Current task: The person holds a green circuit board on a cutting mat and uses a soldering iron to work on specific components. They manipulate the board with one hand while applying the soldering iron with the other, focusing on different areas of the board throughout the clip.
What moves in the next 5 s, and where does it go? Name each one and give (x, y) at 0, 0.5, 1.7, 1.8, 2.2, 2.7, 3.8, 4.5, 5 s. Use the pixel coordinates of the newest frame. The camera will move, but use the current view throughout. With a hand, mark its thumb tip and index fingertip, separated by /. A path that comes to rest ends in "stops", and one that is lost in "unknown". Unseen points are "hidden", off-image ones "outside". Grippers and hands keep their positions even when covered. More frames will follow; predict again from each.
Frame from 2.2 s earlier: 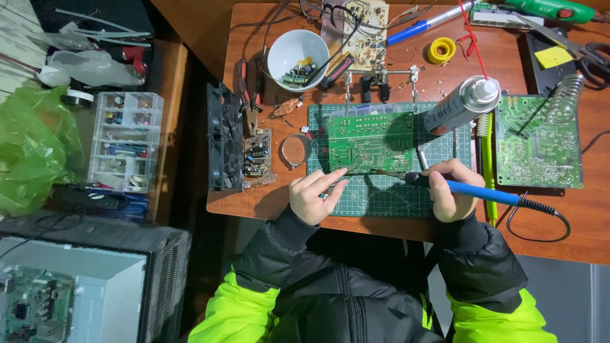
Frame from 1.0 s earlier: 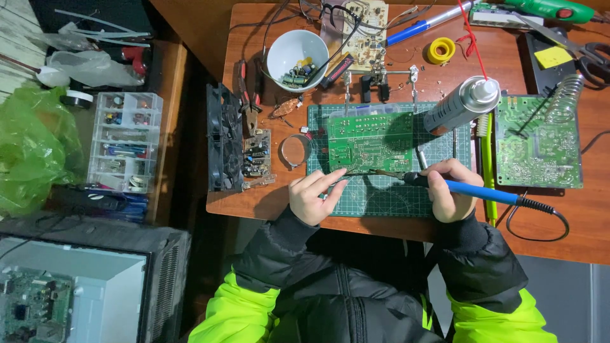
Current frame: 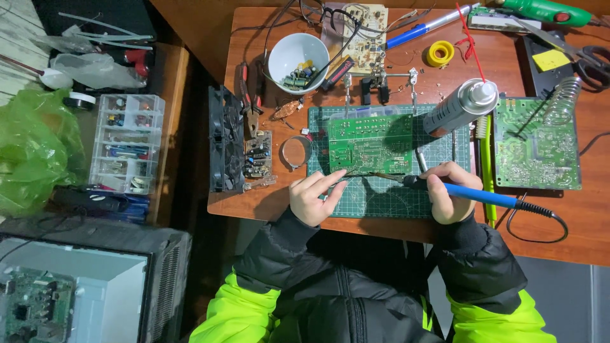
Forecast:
blue-handled soldering iron: (461, 191) (460, 191) (504, 199) (503, 199) (497, 198) stops
left hand: (343, 182)/(346, 172) (343, 181)/(346, 172) (369, 196)/(371, 185) (369, 194)/(372, 185) (370, 194)/(375, 187) (371, 194)/(374, 184) (361, 194)/(363, 183) (370, 194)/(373, 186) (372, 194)/(374, 185)
right hand: (430, 172)/(423, 178) (432, 171)/(423, 177) (486, 179)/(472, 179) (485, 179)/(469, 178) (477, 175)/(466, 176) (475, 175)/(461, 177) stops

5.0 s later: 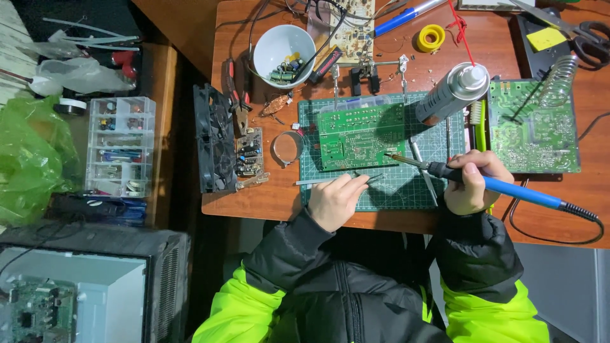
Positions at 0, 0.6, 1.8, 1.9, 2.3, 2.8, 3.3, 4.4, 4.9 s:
blue-handled soldering iron: (490, 183) (491, 183) (461, 180) (461, 180) (458, 179) (449, 180) stops
metal tweezers: (335, 179) (335, 179) (324, 181) (324, 181) (326, 181) (326, 181) (327, 180) (322, 180) (319, 181)
left hand: (366, 186)/(368, 178) (361, 185)/(363, 176) (330, 178)/(339, 170) (329, 178)/(338, 171) (331, 179)/(340, 170) (330, 179)/(341, 170) (332, 180)/(343, 170) (329, 178)/(335, 167) (328, 176)/(332, 166)
right hand: (469, 162)/(455, 164) (472, 162)/(457, 164) (433, 163)/(421, 167) (433, 163)/(421, 167) (428, 162)/(418, 167) (417, 163)/(408, 169) (416, 160)/(406, 167) (416, 160)/(407, 168) (418, 163)/(409, 172)

